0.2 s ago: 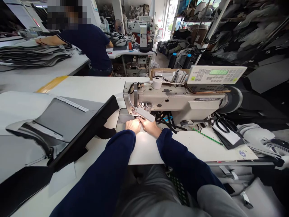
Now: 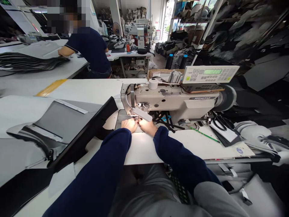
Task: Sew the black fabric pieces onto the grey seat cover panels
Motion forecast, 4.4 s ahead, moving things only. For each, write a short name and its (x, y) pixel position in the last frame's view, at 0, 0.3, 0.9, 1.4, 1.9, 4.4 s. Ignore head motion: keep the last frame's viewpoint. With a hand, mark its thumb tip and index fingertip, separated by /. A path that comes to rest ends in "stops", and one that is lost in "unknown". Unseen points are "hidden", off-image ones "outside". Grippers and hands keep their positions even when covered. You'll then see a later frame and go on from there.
large black scissors: (219, 122) (219, 122) (219, 122) (219, 122) (219, 122) (224, 127)
left hand: (137, 123)/(138, 122) (139, 122)/(138, 122) (140, 123)/(140, 120) (132, 121)/(132, 122) (120, 119)/(121, 119) (115, 118)/(115, 118)
right hand: (142, 124)/(139, 121) (146, 123)/(143, 119) (143, 132)/(140, 129) (137, 135)/(134, 133) (129, 133)/(126, 130) (225, 127)/(223, 125)

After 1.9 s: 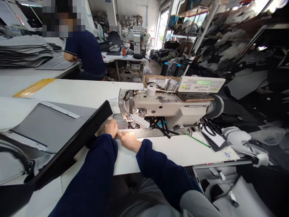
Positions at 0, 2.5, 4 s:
large black scissors: (209, 128) (213, 133) (210, 127)
left hand: (114, 124)/(116, 124) (109, 122)/(110, 123) unknown
right hand: (124, 138)/(120, 135) (214, 132)/(212, 130) (214, 130)/(213, 128)

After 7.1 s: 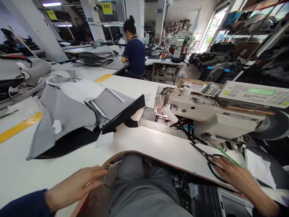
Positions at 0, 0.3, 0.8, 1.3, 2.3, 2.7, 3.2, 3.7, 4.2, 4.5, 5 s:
grey and black seat cover: (84, 115) (84, 115) (60, 114) (53, 103) (75, 110) (119, 109) (125, 106) (122, 103) (135, 99) (138, 101) (133, 103)
large black scissors: (211, 162) (217, 157) (213, 157) stops
left hand: (96, 184)/(105, 174) (132, 136)/(139, 127) (109, 129)/(110, 122) (85, 120)/(83, 119) (107, 104)/(103, 103) (134, 111)/(137, 111) (128, 108)/(131, 108) (126, 106)/(130, 104) stops
right hand: (215, 164)/(213, 158) (192, 155)/(190, 150) (157, 149)/(154, 144) (138, 145)/(135, 142) (111, 140)/(111, 136) (143, 152)/(140, 146) (148, 147)/(144, 145) (147, 128)/(146, 119) (149, 129)/(150, 123) (151, 132)/(152, 126) (150, 134)/(148, 125)

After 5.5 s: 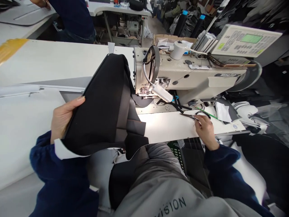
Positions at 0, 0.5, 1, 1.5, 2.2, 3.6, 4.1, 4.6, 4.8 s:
grey and black seat cover: (86, 119) (79, 121) (71, 125) (59, 132) (56, 133) (54, 134) (56, 134) (55, 135) (53, 136)
large black scissors: (197, 118) (197, 121) (168, 130) (159, 136) (154, 130) (149, 137) (147, 135) (146, 135) (145, 134)
left hand: (85, 102)/(91, 97) (71, 101)/(79, 95) (60, 100)/(69, 93) (42, 102)/(58, 90) (44, 104)/(58, 94) (42, 102)/(57, 93) (41, 103)/(48, 97) (40, 103)/(53, 94) (42, 104)/(52, 96)
right hand: (195, 120)/(193, 115) (208, 126)/(201, 116) (165, 135)/(160, 125) (163, 141)/(152, 137) (153, 142)/(151, 128) (146, 139)/(142, 133) (143, 133)/(139, 131) (142, 133)/(139, 133) (141, 132)/(137, 131)

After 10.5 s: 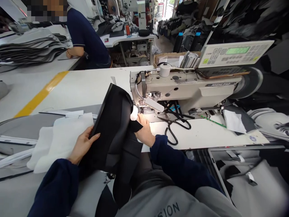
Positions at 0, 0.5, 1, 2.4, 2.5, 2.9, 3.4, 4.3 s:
grey and black seat cover: (87, 145) (84, 145) (88, 152) (65, 143) (63, 143) (57, 136) (36, 160) (51, 161)
left hand: (101, 132)/(99, 125) (102, 135)/(106, 124) (138, 128)/(139, 122) (126, 124)/(121, 118) (127, 124)/(120, 118) (113, 128)/(117, 125) (99, 151)/(107, 134) (109, 158)/(118, 156)
right hand: (135, 129)/(134, 121) (124, 142)/(125, 141) unknown

